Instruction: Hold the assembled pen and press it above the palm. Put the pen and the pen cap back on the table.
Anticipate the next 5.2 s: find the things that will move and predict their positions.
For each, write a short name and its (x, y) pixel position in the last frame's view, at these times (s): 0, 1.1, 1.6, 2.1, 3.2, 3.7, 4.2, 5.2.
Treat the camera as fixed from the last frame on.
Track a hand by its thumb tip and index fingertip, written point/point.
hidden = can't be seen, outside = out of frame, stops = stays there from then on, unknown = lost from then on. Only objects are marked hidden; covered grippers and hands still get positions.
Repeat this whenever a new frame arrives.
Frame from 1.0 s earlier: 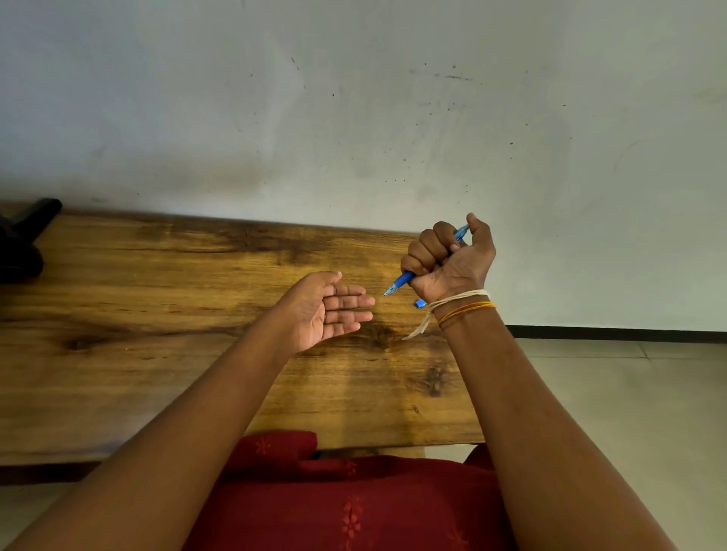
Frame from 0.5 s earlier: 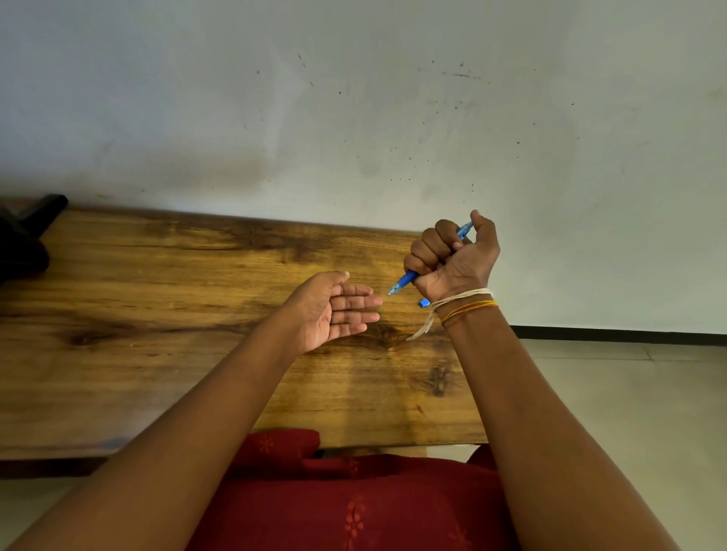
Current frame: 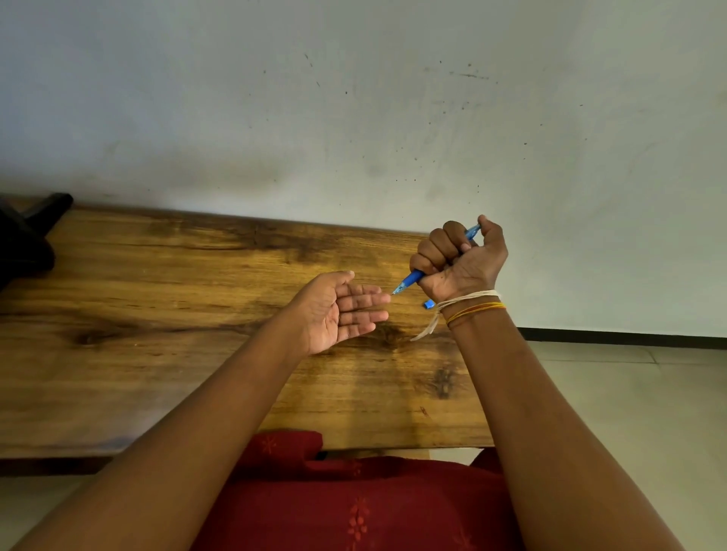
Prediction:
blue pen: (436, 260) (432, 262) (431, 261) (426, 266) (378, 304) stops
small clear tube with white label: hidden hidden hidden (337, 307) (356, 293) (384, 293) (376, 293) (354, 283)
small blue cap: (428, 304) (428, 304) (428, 304) (428, 304) hidden (427, 305) (412, 295) (378, 272)
left hand: (353, 277)/(380, 295) (353, 277)/(381, 296) (353, 277)/(383, 296) (336, 270)/(352, 278) (363, 301)/(354, 299) (377, 310)/(378, 294) (371, 307)/(370, 293) (347, 290)/(348, 277)
right hand: (472, 221)/(464, 254) (469, 221)/(461, 254) (467, 222)/(459, 252) (453, 230)/(442, 244) (395, 266)/(406, 286) (411, 297)/(436, 292) (400, 298)/(408, 298) (382, 274)/(375, 268)

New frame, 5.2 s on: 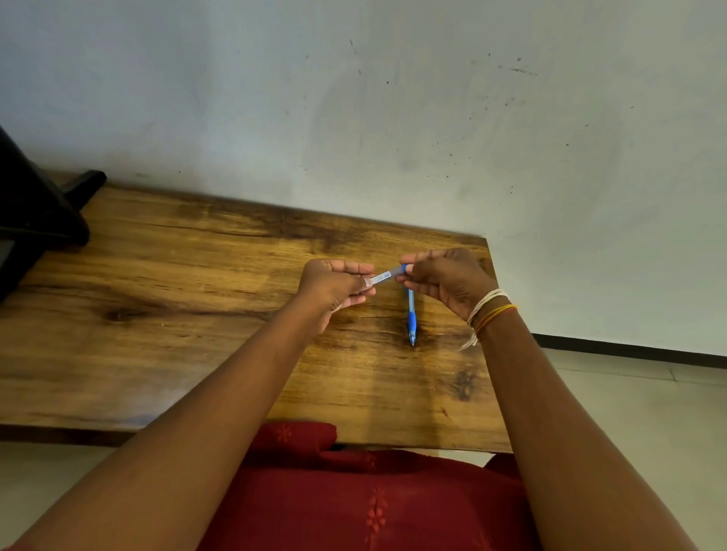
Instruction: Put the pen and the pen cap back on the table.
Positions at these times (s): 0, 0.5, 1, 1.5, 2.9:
small clear tube with white label: (381, 278) (381, 274) (376, 274) (372, 280) (361, 278)
small blue cap: (404, 269) (404, 271) (398, 268) (375, 258) (359, 257)
left hand: (372, 285)/(374, 272) (370, 274)/(369, 265) (368, 277)/(368, 269) (376, 283)/(368, 288) (354, 283)/(345, 270)
right hand: (408, 271)/(401, 265) (408, 277)/(403, 267) (402, 269)/(400, 261) (403, 290)/(422, 302) (408, 283)/(403, 286)

